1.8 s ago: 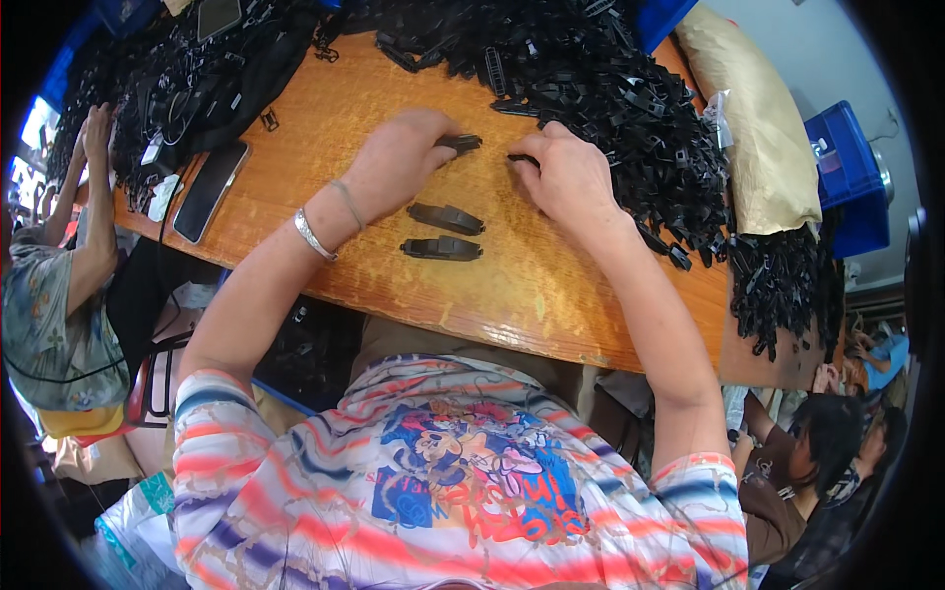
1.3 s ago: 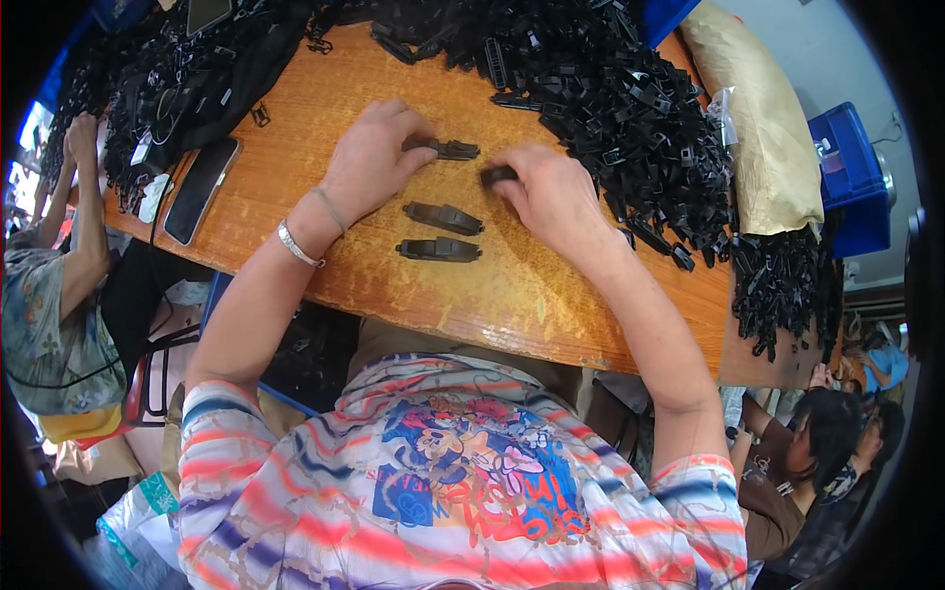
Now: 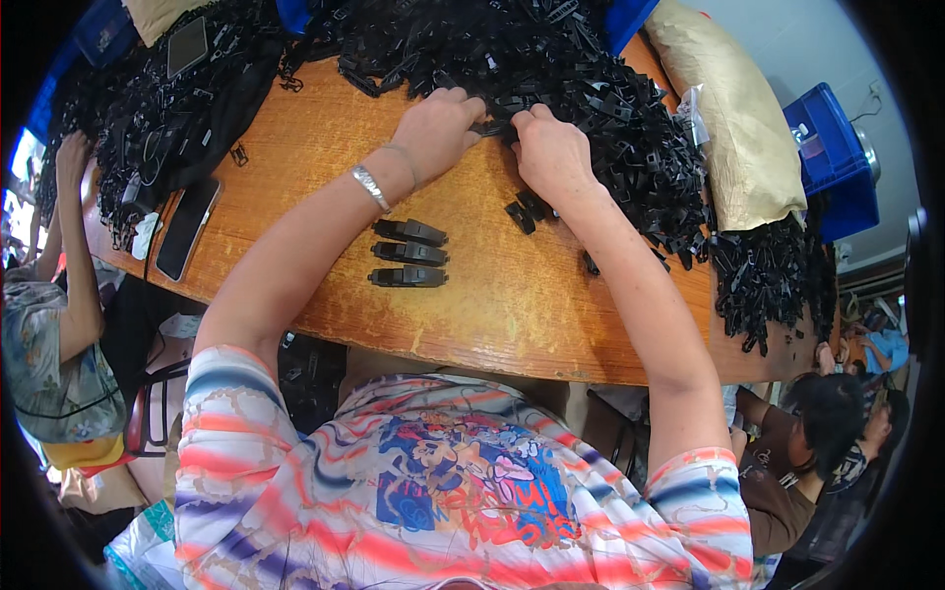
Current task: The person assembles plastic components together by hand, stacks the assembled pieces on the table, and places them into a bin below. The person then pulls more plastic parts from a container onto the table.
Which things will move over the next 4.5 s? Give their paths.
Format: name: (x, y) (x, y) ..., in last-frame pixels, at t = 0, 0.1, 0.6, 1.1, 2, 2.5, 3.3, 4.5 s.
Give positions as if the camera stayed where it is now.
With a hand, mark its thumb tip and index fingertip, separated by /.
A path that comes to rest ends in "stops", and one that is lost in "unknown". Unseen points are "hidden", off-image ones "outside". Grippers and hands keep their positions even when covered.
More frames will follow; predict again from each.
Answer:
black plastic buckle: (489, 128) (469, 141) (428, 160) (427, 161) (424, 158) (427, 159) (435, 169) (413, 209)
small black plastic clip: (509, 134) (505, 144) (494, 139) (472, 143) (457, 155) (448, 155) (492, 125) hidden
left hand: (476, 138)/(477, 120) (454, 147)/(455, 130) (418, 166)/(418, 151) (417, 169)/(417, 153) (414, 164)/(408, 152) (415, 168)/(411, 155) (420, 175)/(413, 160) (449, 113)/(467, 96)
right hand: (518, 144)/(520, 131) (513, 151)/(513, 136) (502, 151)/(496, 131) (475, 150)/(473, 133) (460, 164)/(460, 149) (440, 169)/(446, 151) (487, 138)/(496, 121) (525, 177)/(509, 162)

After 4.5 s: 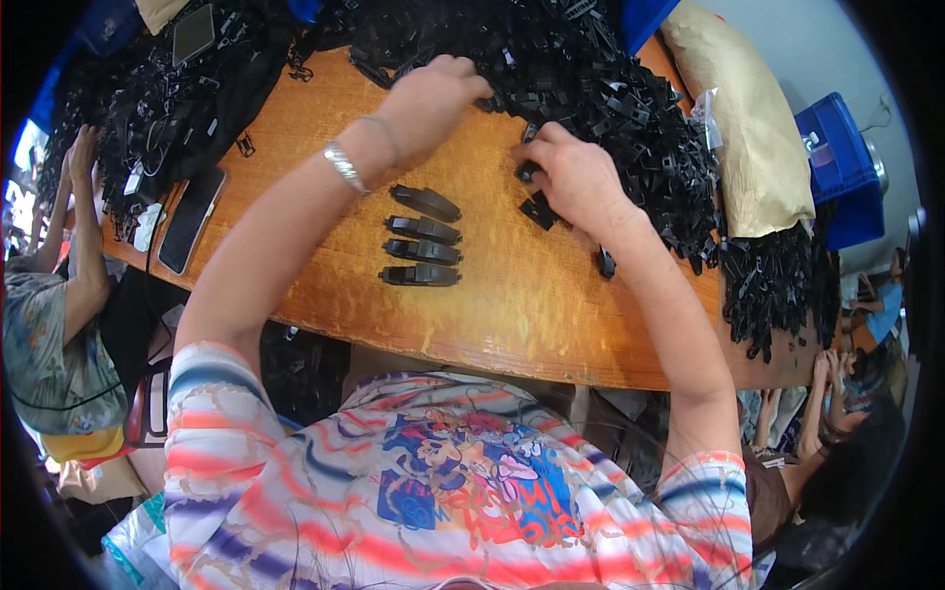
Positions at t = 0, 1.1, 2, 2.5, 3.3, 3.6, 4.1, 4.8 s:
black plastic buckle: (487, 102) (437, 152) (437, 159) (437, 151) (438, 197) stops
black plastic buckle: hidden hidden hidden hidden (430, 66) (441, 134) (456, 153) (453, 155)
small black plastic clip: (527, 171) (505, 180) (474, 161) (461, 152) hidden hidden hidden hidden
small black plastic clip: hidden hidden hidden hidden (523, 161) (514, 151) (513, 137) (494, 168)
left hand: (463, 108)/(482, 91) (425, 143)/(455, 133) (421, 168)/(416, 154) (420, 167)/(413, 152) (424, 107)/(425, 90) (422, 141)/(425, 125) (434, 157)/(444, 138) (435, 159)/(435, 143)
right hand: (539, 176)/(523, 160) (517, 193)/(511, 171) (469, 177)/(471, 158) (456, 171)/(457, 150) (530, 173)/(523, 149) (516, 165)/(515, 146) (505, 152)/(513, 133) (501, 182)/(502, 163)

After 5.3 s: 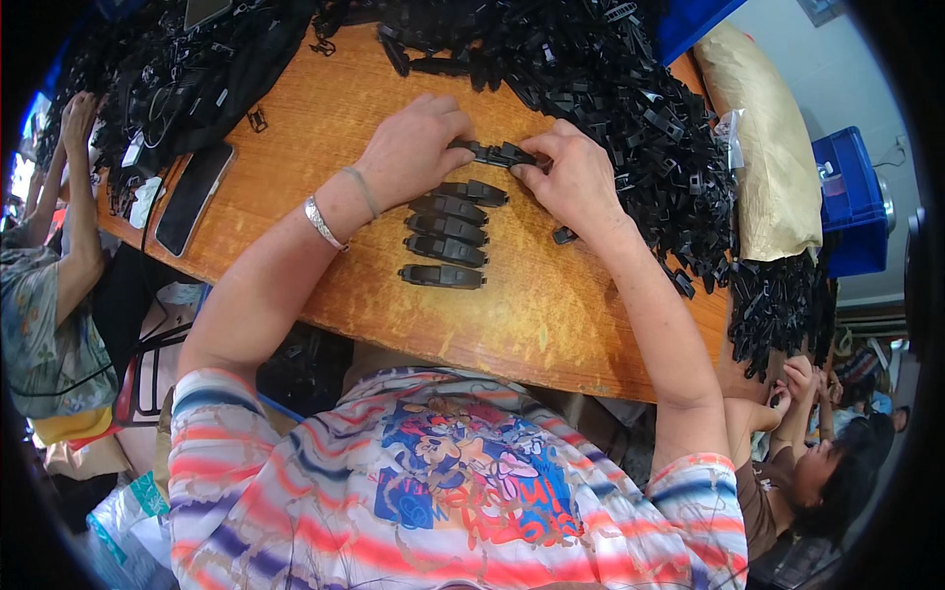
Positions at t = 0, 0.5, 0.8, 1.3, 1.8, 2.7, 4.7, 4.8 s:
black plastic buckle: (486, 153) (470, 182) stops
black plastic buckle: hidden hidden (457, 68) (468, 84) (477, 124) (468, 125) (452, 165) (452, 165)
small black plastic clip: hidden hidden (551, 138) (537, 119) (505, 154) (491, 123) hidden hidden
left hand: (465, 155)/(464, 140) (444, 163)/(451, 146) (442, 78)/(453, 54) (457, 94)/(462, 75) (476, 114)/(484, 111) (444, 129)/(438, 117) (464, 146)/(467, 132) (461, 142)/(465, 128)
right hand: (518, 170)/(522, 156) (518, 170)/(519, 148) (565, 149)/(551, 125) (545, 124)/(543, 113) (515, 167)/(516, 149) (500, 136)/(497, 117) (532, 189)/(530, 171) (534, 191)/(527, 171)

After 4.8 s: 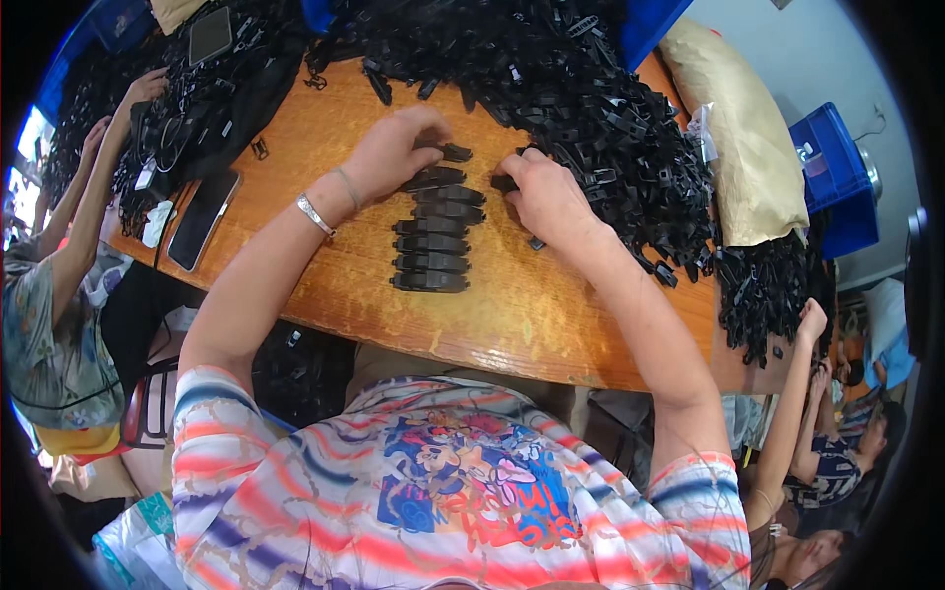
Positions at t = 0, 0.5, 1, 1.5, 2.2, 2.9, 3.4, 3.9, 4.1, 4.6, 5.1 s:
black plastic buckle: hidden hidden hidden hidden hidden hidden (443, 127) (463, 127) (451, 112) (454, 140) (459, 139)
small black plastic clip: (503, 183) (485, 141) (475, 146) hidden hidden hidden hidden hidden hidden hidden hidden
small black plastic clip: hidden hidden hidden hidden hidden hidden hidden (506, 162) (508, 156) (513, 150) (488, 135)
left hand: (441, 156)/(444, 143) (433, 149)/(430, 136) (436, 153)/(434, 140) (485, 133)/(491, 123) (547, 164)/(564, 154) (477, 114)/(487, 85) (447, 119)/(456, 94) (458, 134)/(457, 118) (455, 120)/(453, 105) (445, 129)/(464, 122) (440, 141)/(439, 123)
right hand: (511, 195)/(503, 178) (494, 157)/(488, 137) (473, 160)/(475, 146) (548, 156)/(547, 145) (598, 173)/(596, 166) (540, 174)/(539, 166) (495, 165)/(481, 146) (511, 175)/(508, 158) (507, 165)/(507, 151) (513, 165)/(520, 152) (490, 149)/(491, 132)

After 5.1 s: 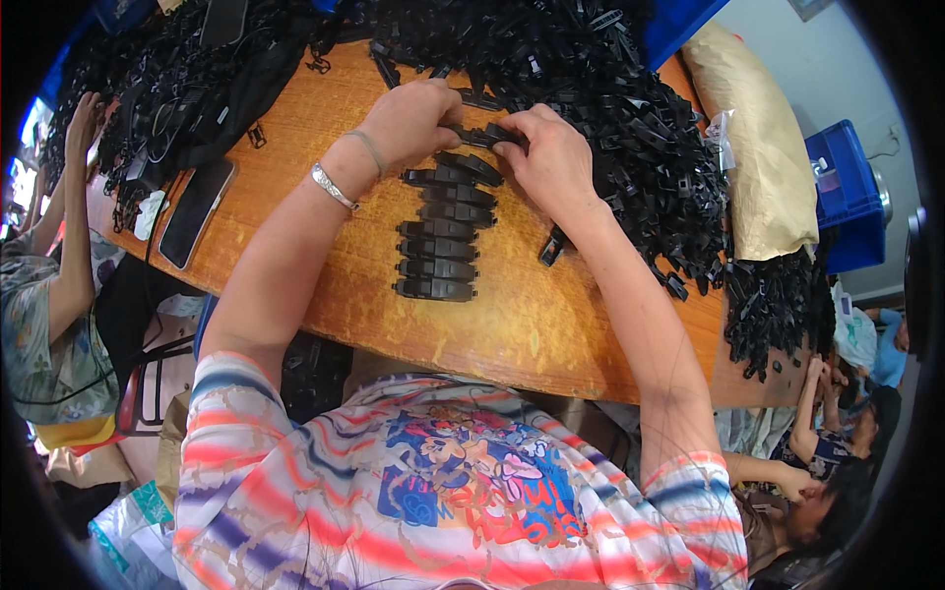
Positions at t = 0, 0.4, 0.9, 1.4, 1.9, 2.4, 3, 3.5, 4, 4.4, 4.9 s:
black plastic buckle: (436, 289) (436, 289) (436, 289) (436, 289) (436, 289) (436, 289) (436, 289) (347, 352) hidden hidden hidden
black plastic buckle: (437, 270) (437, 270) (437, 270) (437, 270) (437, 270) (437, 270) (437, 270) (346, 332) hidden hidden hidden
black plastic buckle: (477, 100) (477, 100) (474, 96) (488, 114) (479, 131) (481, 130) hidden hidden hidden hidden hidden
small black plastic clip: (502, 134) (482, 134) hidden hidden hidden hidden hidden hidden hidden hidden hidden
small black plastic clip: hidden hidden (529, 145) (524, 154) (519, 153) (504, 128) hidden hidden hidden hidden hidden
left hand: (450, 138)/(450, 118) (453, 141)/(448, 123) (459, 97)/(462, 77) (475, 119)/(472, 102) (460, 127)/(460, 114) (458, 130)/(456, 119) (468, 234)/(499, 152) (367, 361)/(362, 298) (216, 360)/(214, 354) (200, 310)/(187, 289) (421, 100)/(426, 57)
right hand: (504, 149)/(505, 131) (482, 144)/(480, 125) (535, 156)/(541, 143) (531, 163)/(526, 145) (524, 157)/(525, 139) (501, 140)/(502, 122) (493, 147)/(495, 125) (356, 230)/(356, 195) (258, 353)/(238, 322) (398, 298)/(383, 285) (427, 320)/(411, 303)

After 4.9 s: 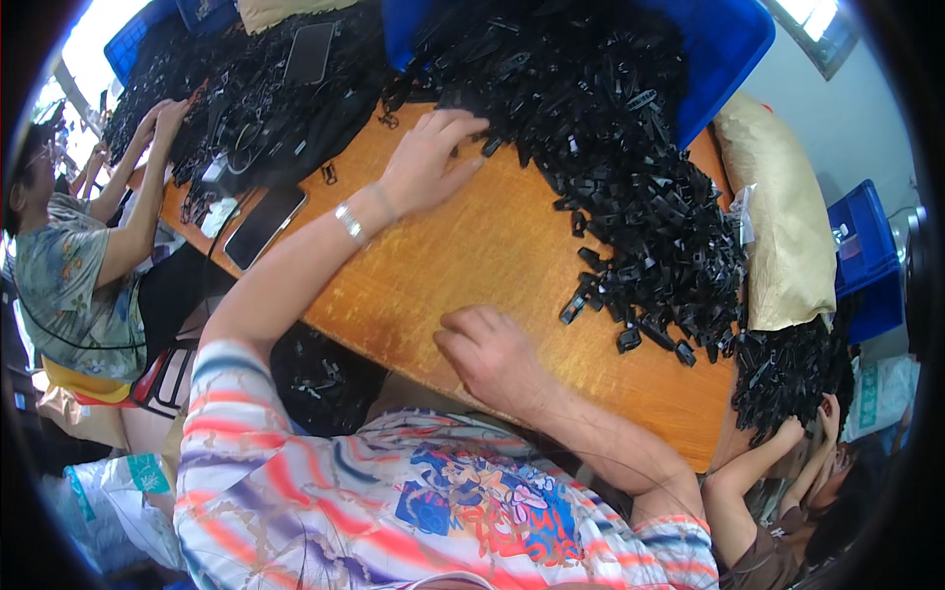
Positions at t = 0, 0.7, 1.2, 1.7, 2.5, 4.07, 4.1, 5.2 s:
bunch of black plastic parts: (509, 96) (557, 157) (560, 156) (598, 176) (526, 178) (476, 66) (473, 65) (486, 99)
left hand: (474, 167)/(482, 130) (586, 165)/(587, 140) (587, 178)/(591, 150) (599, 189)/(614, 158) (541, 185)/(557, 164) (492, 68)/(483, 47) (488, 61)/(476, 42) (510, 98)/(497, 81)
right hand: (457, 356)/(445, 339) (455, 368)/(439, 342) (452, 368)/(443, 344) (426, 371)/(431, 349) (441, 365)/(433, 337) (463, 364)/(442, 341) (465, 364)/(444, 341) (464, 343)/(447, 328)

